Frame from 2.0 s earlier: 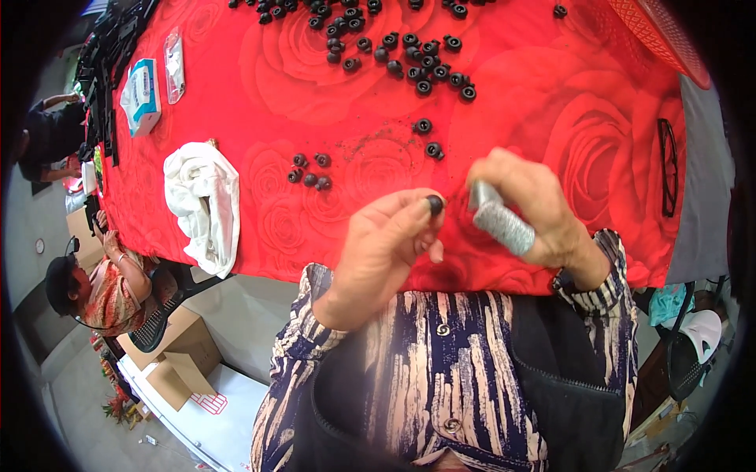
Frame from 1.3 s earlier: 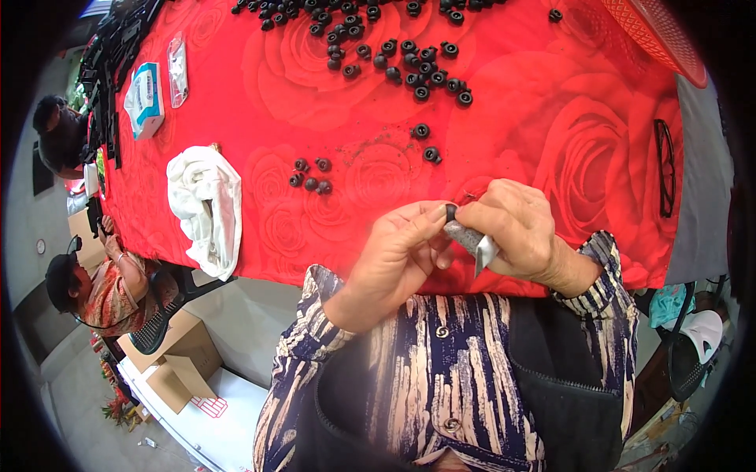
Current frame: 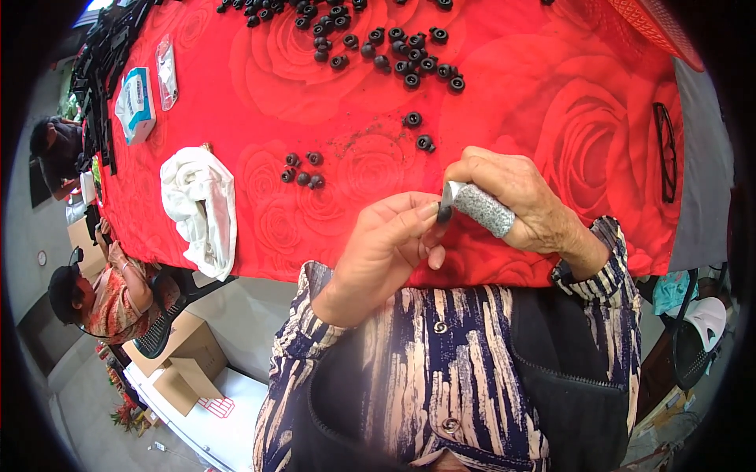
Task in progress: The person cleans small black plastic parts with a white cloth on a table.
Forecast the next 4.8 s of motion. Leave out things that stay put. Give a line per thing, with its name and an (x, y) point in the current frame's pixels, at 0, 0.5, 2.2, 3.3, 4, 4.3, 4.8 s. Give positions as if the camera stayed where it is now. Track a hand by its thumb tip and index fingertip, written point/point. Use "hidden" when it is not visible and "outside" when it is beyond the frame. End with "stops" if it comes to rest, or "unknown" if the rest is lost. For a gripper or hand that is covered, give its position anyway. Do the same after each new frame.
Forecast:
small metal trimming knife: (450, 192) (451, 190) hidden (474, 234) (487, 240) (483, 223) (493, 218)
small black plastic part: (444, 214) (445, 213) (447, 210) (450, 201) (448, 195) (439, 189) (455, 201)
left hand: (425, 207)/(444, 204) (427, 206)/(447, 202) (426, 202)/(448, 201) (432, 196)/(454, 196) (431, 196)/(448, 188) (433, 201)/(431, 179) (431, 203)/(438, 177)

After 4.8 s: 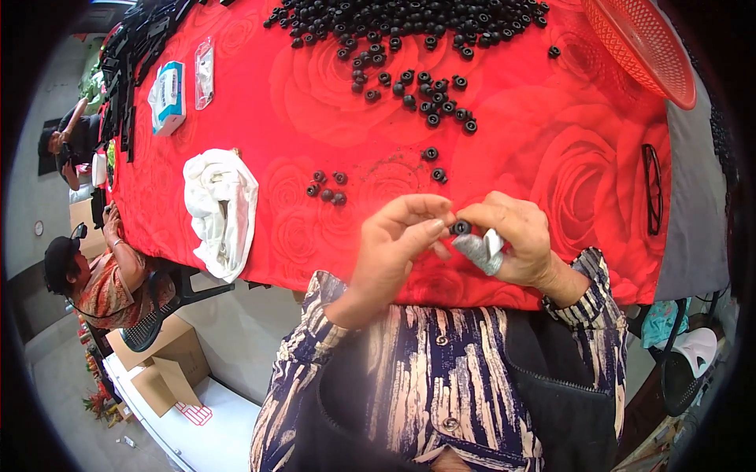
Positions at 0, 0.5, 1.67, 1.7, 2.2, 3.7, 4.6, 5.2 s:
small metal trimming knife: (493, 243) (487, 254) (456, 216) (456, 216) (457, 220) (477, 238) (474, 253) (481, 262)
small black plastic part: (461, 227) (459, 240) (448, 230) (448, 231) (449, 233) (298, 185) (304, 172) (304, 172)
small black plastic part: (430, 155) (430, 155) (430, 155) (430, 155) (430, 155) (430, 155) (448, 231) (453, 253)
left hand: (440, 227)/(448, 206) (443, 233)/(463, 233) (428, 232)/(445, 217) (428, 232)/(445, 218) (431, 231)/(448, 222) (308, 185)/(301, 179) (438, 235)/(442, 216) (439, 251)/(450, 248)
right hand: (459, 241)/(461, 213) (455, 257)/(453, 224) (461, 233)/(455, 201) (461, 233)/(454, 202) (463, 234)/(453, 207) (458, 227)/(468, 216) (461, 242)/(454, 212) (460, 266)/(449, 241)

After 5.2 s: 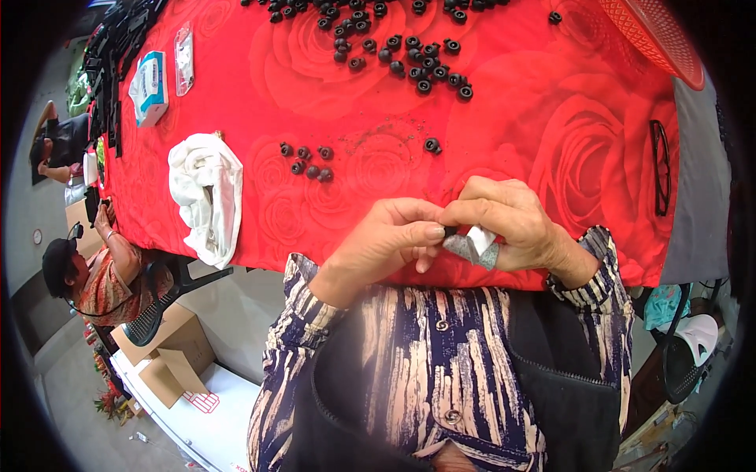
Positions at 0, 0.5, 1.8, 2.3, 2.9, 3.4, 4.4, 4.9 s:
small metal trimming knife: (480, 240) (487, 249) (453, 188) (460, 190) (469, 192) (481, 245) (454, 191) (450, 209)
small black plastic part: (449, 230) (449, 204) (444, 203) (442, 205) (420, 193) (448, 202) (445, 206) (436, 204)
left hand: (434, 228)/(447, 224) (434, 208)/(451, 194) (425, 206)/(440, 190) (420, 206)/(440, 189) (402, 191)/(424, 185) (430, 201)/(451, 197) (426, 202)/(444, 195) (418, 197)/(443, 199)
right hand: (457, 244)/(444, 218) (468, 233)/(461, 198) (458, 209)/(449, 176) unknown

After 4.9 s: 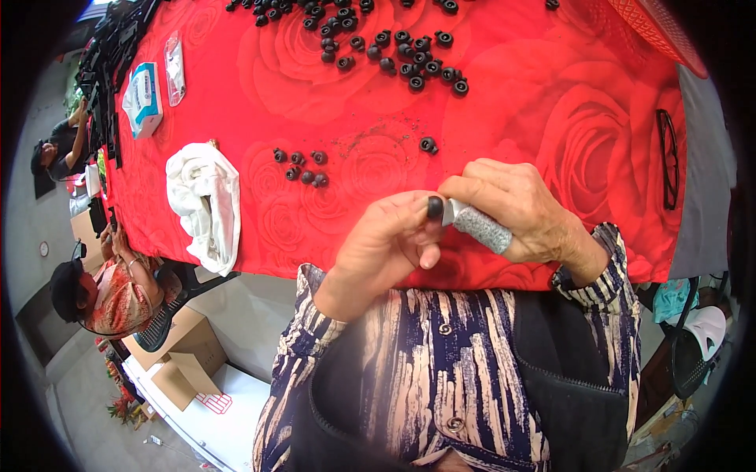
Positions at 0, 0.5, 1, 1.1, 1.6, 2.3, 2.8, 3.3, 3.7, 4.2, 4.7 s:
small metal trimming knife: (451, 210) (456, 192) (456, 198) (456, 198) (480, 229) (485, 209) (489, 204) (481, 205) (487, 221) (494, 224) (459, 179)
small black plastic part: (435, 208) (447, 211) (450, 216) (450, 215) (453, 208) (283, 154) (288, 127) stops
small black plastic part: (428, 144) (428, 144) (428, 144) (428, 144) (428, 144) (428, 144) (425, 143) (449, 194) (454, 213) (447, 197) (447, 200)
left hand: (418, 199)/(444, 199) (432, 202)/(452, 201) (432, 205)/(452, 204) (432, 204)/(454, 203) (444, 198)/(459, 202) (295, 154)/(288, 151) (437, 150)/(427, 131) (437, 199)/(444, 165) (437, 212)/(453, 196) (440, 206)/(447, 186) (437, 210)/(444, 185)
right hand: (463, 227)/(449, 194) (462, 211)/(452, 181) (463, 215)/(453, 188) (464, 216)/(454, 188) (463, 224)/(457, 185) (465, 199)/(469, 183) (464, 194)/(475, 178) (455, 209)/(451, 174) (461, 222)/(452, 192) (468, 214)/(467, 187) (464, 202)/(452, 164)

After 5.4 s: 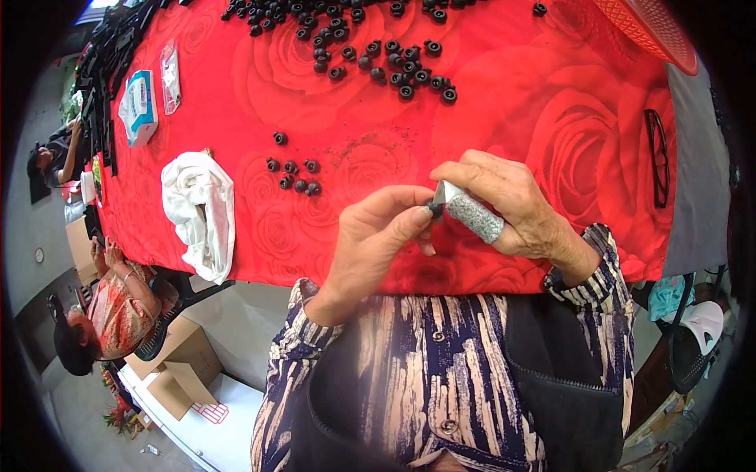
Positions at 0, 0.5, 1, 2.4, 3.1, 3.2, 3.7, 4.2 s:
small metal trimming knife: (444, 192) (444, 195) (465, 188) (445, 192) (446, 196) (446, 192) (448, 195) (447, 201)
small black plastic part: (435, 210) (437, 212) (420, 201) (437, 210) (432, 208) (438, 211) (442, 215) (437, 217)
left hand: (419, 212)/(432, 196) (416, 209)/(434, 198) (402, 199)/(420, 189) (421, 210)/(435, 197) (415, 208)/(431, 197) (419, 210)/(436, 198) (420, 212)/(442, 200) (411, 206)/(434, 196)
right hand: (456, 208)/(439, 175) (455, 218)/(441, 186) (458, 218)/(442, 170) (453, 209)/(444, 180) (454, 215)/(448, 182) (455, 212)/(447, 179) (458, 213)/(448, 186) (456, 218)/(446, 189)

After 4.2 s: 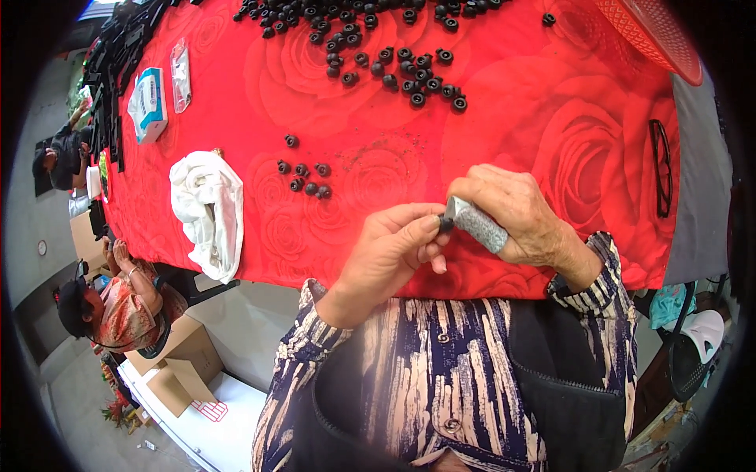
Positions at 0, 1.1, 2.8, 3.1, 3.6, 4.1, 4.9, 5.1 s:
small metal trimming knife: (455, 208) (472, 190) (471, 193) (475, 193) (475, 200) (471, 200) (486, 243) (489, 240)
small black plastic part: (291, 140) (307, 141) hidden hidden hidden hidden hidden hidden
small black plastic part: (350, 78) (350, 78) (350, 78) (350, 78) (400, 132) (450, 196) (450, 238) (449, 235)
left hand: (420, 212)/(442, 203) (317, 141)/(309, 135) (285, 276)/(272, 276) (347, 99)/(332, 78) (381, 119)/(374, 107) (427, 190)/(436, 179) (433, 218)/(446, 222) (438, 232)/(451, 233)
right hand: (463, 225)/(455, 196) (445, 189)/(450, 180) (455, 188)/(460, 181) (452, 190)/(459, 180) (453, 197)/(460, 185) (451, 207)/(451, 176) (452, 249)/(444, 222) (457, 248)/(440, 223)

